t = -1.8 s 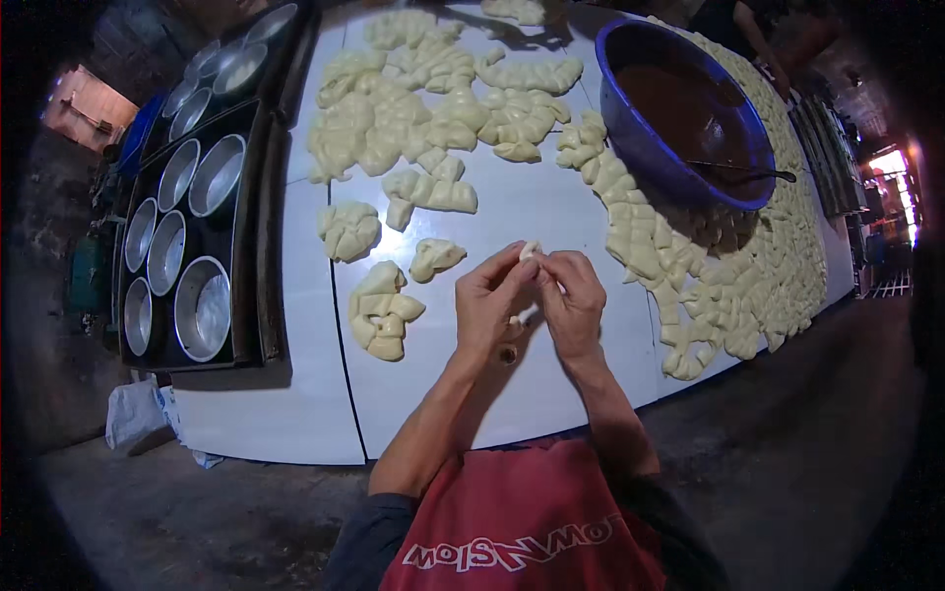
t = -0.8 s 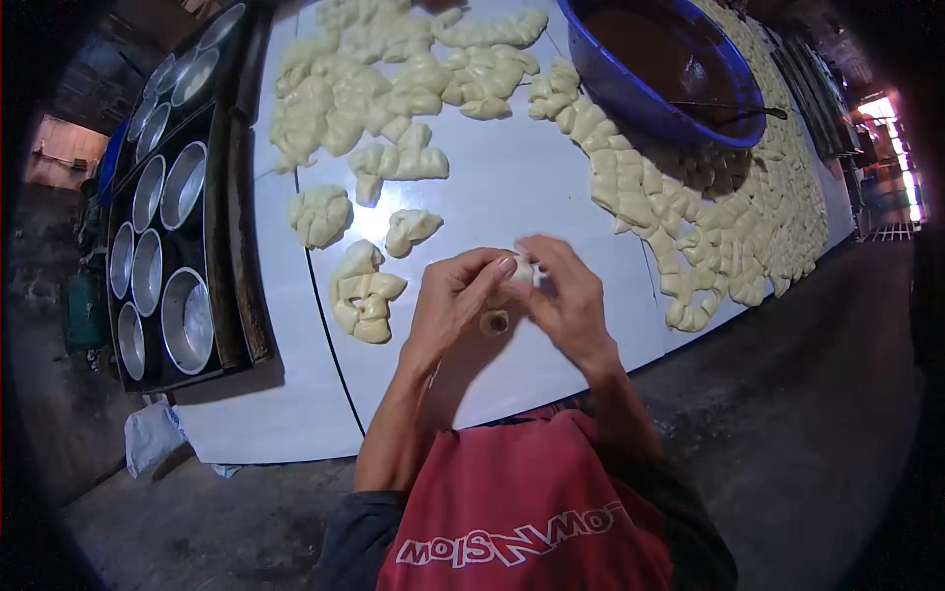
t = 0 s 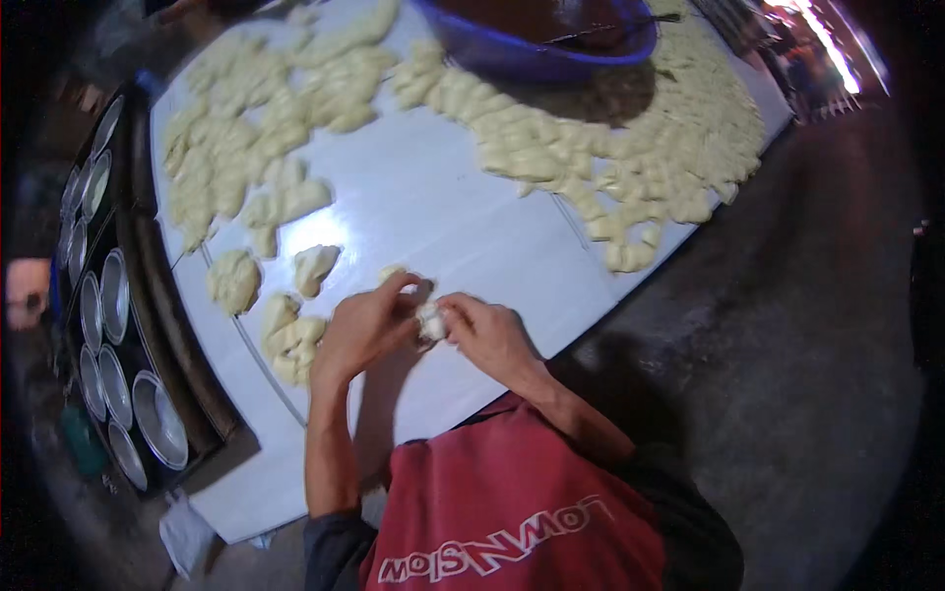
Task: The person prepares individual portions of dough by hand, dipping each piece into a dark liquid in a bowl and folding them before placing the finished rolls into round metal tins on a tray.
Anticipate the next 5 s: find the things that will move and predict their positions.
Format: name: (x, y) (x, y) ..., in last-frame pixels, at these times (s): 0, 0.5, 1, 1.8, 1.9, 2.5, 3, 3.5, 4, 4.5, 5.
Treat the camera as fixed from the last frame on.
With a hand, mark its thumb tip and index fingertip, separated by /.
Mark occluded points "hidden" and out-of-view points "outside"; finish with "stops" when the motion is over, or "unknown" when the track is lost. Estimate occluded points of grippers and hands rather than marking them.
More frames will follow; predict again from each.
small dough piece: hidden (577, 207) (565, 238) (546, 172) (525, 181) (519, 176) (569, 35) (508, 52) (516, 27) (518, 39) (490, 134)
left hand: (410, 316)/(412, 282) (526, 225)/(533, 194) (529, 247)/(532, 173) (434, 198)/(428, 169) (471, 200)/(454, 162) (527, 184)/(503, 138) (509, 186)/(483, 149) (456, 201)/(453, 186) (471, 188)/(467, 174) (460, 192)/(456, 179) (470, 148)/(492, 138)
right hand: (447, 312)/(446, 302) (582, 218)/(584, 200) (581, 202)/(544, 206) (560, 153)/(529, 146) (540, 173)/(517, 150) (511, 191)/(507, 164) (576, 14)/(570, 15) (502, 55)/(502, 55) (497, 10)/(500, 16) (516, 35)/(520, 31) (496, 81)/(488, 81)

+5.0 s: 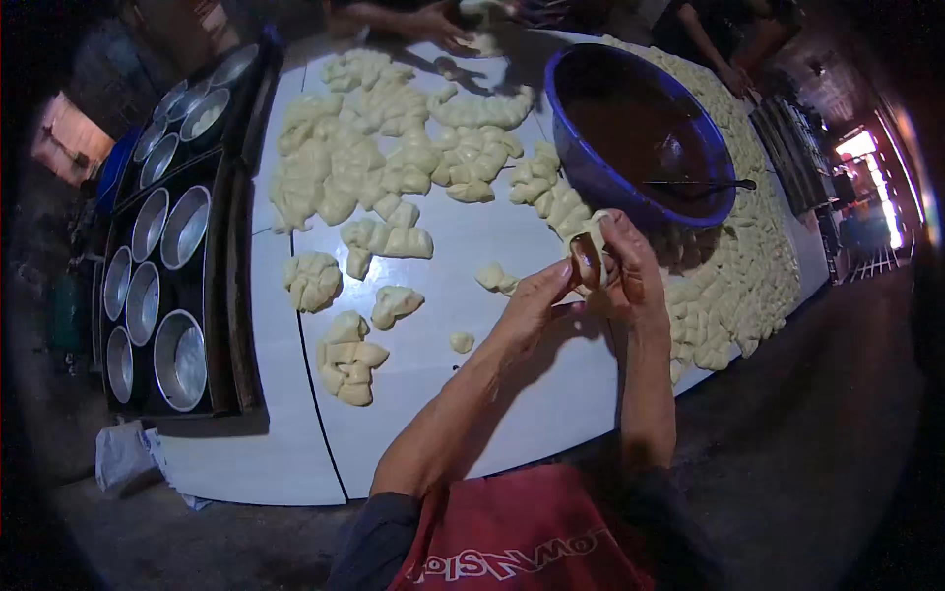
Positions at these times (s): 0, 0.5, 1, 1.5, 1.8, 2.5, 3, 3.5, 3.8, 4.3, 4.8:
small dough piece: (586, 259) (506, 285) (506, 294) (487, 341) (486, 391) (468, 377) (468, 377) (468, 377) (468, 377) hidden hidden
small dough piece: (498, 278) (498, 278) (498, 278) (498, 278) (498, 278) (498, 278) (550, 321) (520, 294) (519, 290) (562, 297) (573, 306)
left hand: (569, 265)/(584, 260) (504, 292)/(503, 277) (502, 297)/(501, 287) (484, 332)/(492, 321) (456, 367)/(463, 356) (448, 362)/(443, 341) (502, 290)/(511, 275) (498, 291)/(497, 281) (496, 292)/(500, 280) (509, 306)/(508, 262) (555, 314)/(537, 270)
right hand: (606, 219)/(599, 215) (514, 303)/(519, 281) (508, 320)/(506, 298) (489, 311)/(496, 308) (502, 396)/(503, 375) (510, 305)/(519, 279) (566, 313)/(555, 310) (515, 296)/(524, 276) (507, 295)/(509, 281) (582, 298)/(567, 282) (570, 305)/(572, 292)

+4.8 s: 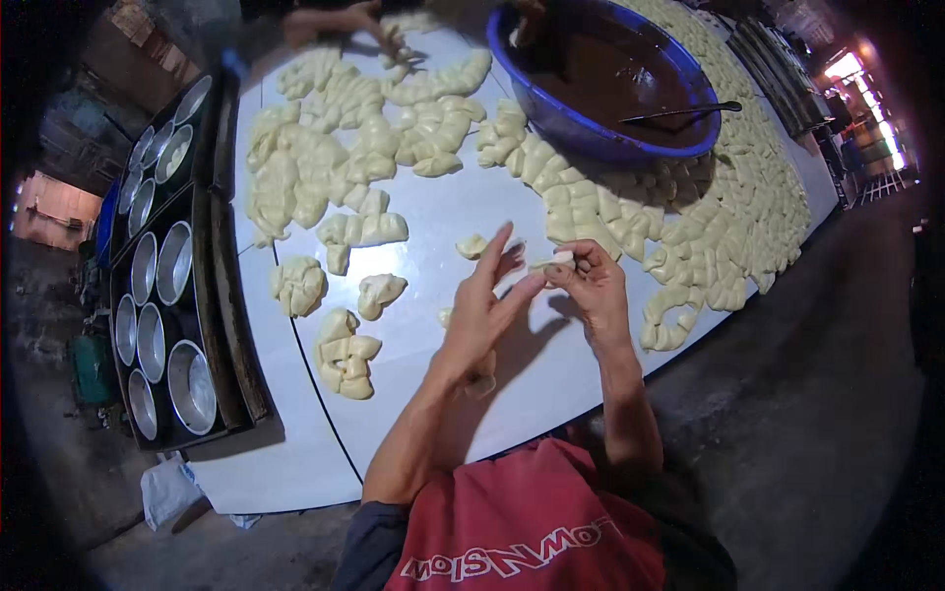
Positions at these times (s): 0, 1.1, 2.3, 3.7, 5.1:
small dough piece: (555, 263) (592, 104) (411, 309) (461, 356) hidden
small dough piece: (472, 245) (472, 245) (472, 245) (472, 245) (496, 284)
left hand: (536, 275)/(511, 231) (526, 254)/(521, 239) (403, 279)/(414, 270) (442, 369)/(440, 358) (465, 297)/(470, 272)
right hand: (552, 263)/(554, 248) (586, 101)/(586, 106) (432, 322)/(421, 303) (475, 335)/(464, 323) (487, 287)/(483, 282)

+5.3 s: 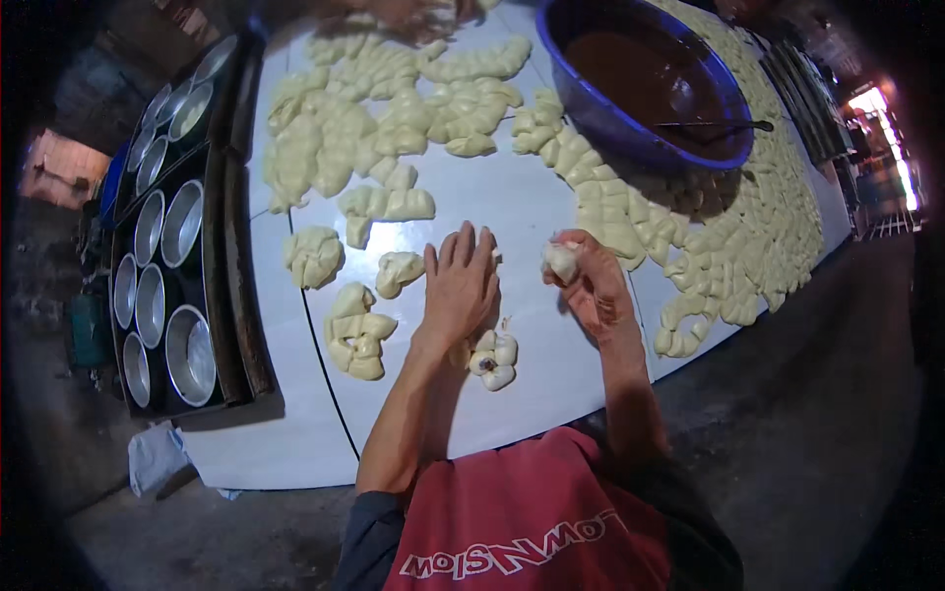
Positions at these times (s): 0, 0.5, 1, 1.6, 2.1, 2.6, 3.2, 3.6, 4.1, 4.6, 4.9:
small dough piece: (561, 262) (554, 268) (602, 240) (641, 119) (580, 224) (495, 272) (489, 307) (475, 351) (472, 380) (478, 378) hidden
left hand: (497, 276)/(489, 229) (537, 268)/(523, 236) (639, 260)/(595, 188) (550, 254)/(548, 241) (555, 222)/(582, 222) (494, 279)/(491, 258) (483, 305)/(492, 285) (471, 348)/(476, 334) (456, 394)/(424, 352) (479, 386)/(435, 336) (483, 382)/(465, 346)
right hand: (572, 255)/(556, 243) (554, 265)/(556, 250) (625, 207)/(616, 200) (629, 115)/(630, 125) (601, 194)/(588, 180) (506, 291)/(508, 265) (496, 313)/(506, 287) (483, 346)/(489, 335) (495, 384)/(496, 372) (514, 342)/(509, 309) (498, 350)/(486, 328)

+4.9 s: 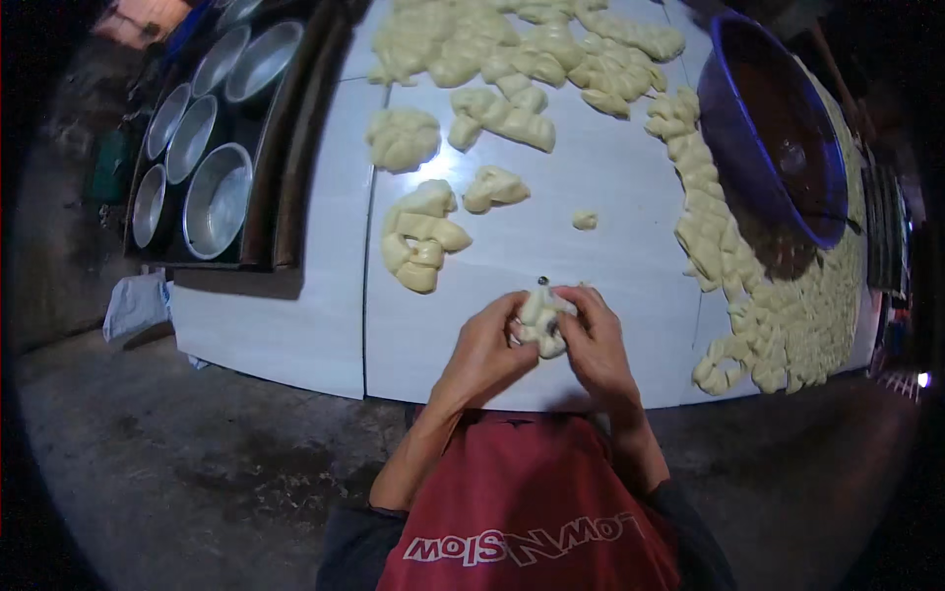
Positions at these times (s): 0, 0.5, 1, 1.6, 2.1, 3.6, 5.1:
cluster of filled dough rolls: (542, 321) (268, 228) (239, 197) stops
ring-shaped clump of dough pieces: (723, 365) (723, 365) (723, 365) (723, 365) (723, 365) (553, 274) (547, 271)
left hand: (539, 342)/(532, 297) (269, 260)/(262, 205) (229, 232)/(220, 191) (240, 249)/(225, 193) (414, 295)/(413, 232) (523, 256)/(531, 223) (466, 312)/(475, 296)
right hand: (565, 315)/(560, 288) (284, 216)/(290, 192) (332, 227)/(337, 185) (532, 336)/(578, 283) (787, 214)/(822, 194) (591, 290)/(598, 267) (502, 360)/(518, 318)

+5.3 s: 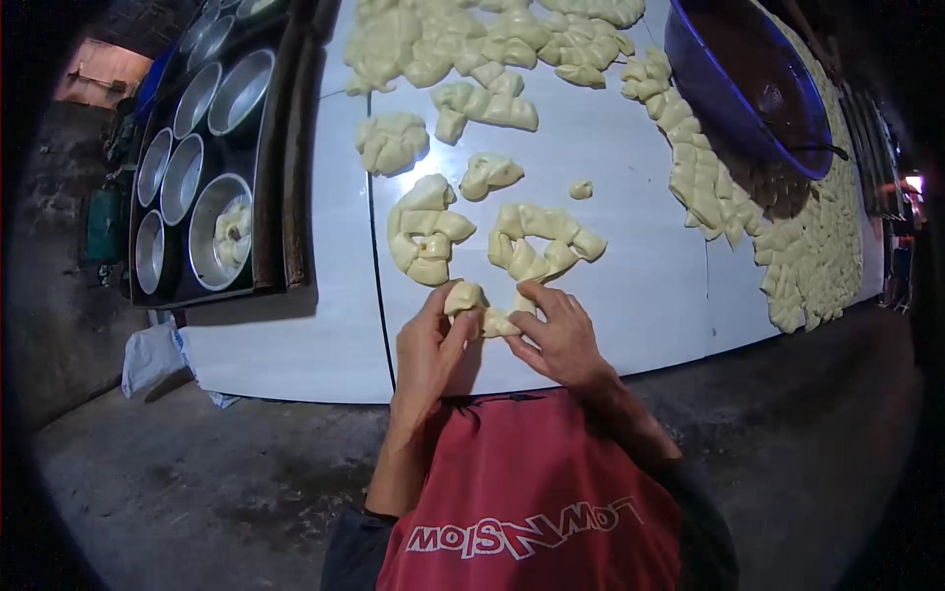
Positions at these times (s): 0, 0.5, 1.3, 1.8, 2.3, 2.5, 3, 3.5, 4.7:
small dough piece: hidden (581, 307) (581, 297) (597, 296) (632, 266) (667, 259) (773, 158) (742, 115) (727, 102)
left hand: (468, 308)/(461, 289) (471, 314)/(446, 282) (582, 307)/(575, 283) (591, 297)/(588, 285) (616, 250)/(593, 204) (677, 261)/(666, 198) (738, 250)/(704, 174) (670, 236)/(662, 217) (610, 232)/(611, 213)
right hand: (513, 338)/(517, 314) (613, 294)/(590, 277) (588, 289)/(581, 282) (604, 288)/(603, 266) (628, 272)/(633, 253) (663, 263)/(669, 240) (795, 146)/(787, 140) (735, 111)/(733, 114) (722, 97)/(720, 102)

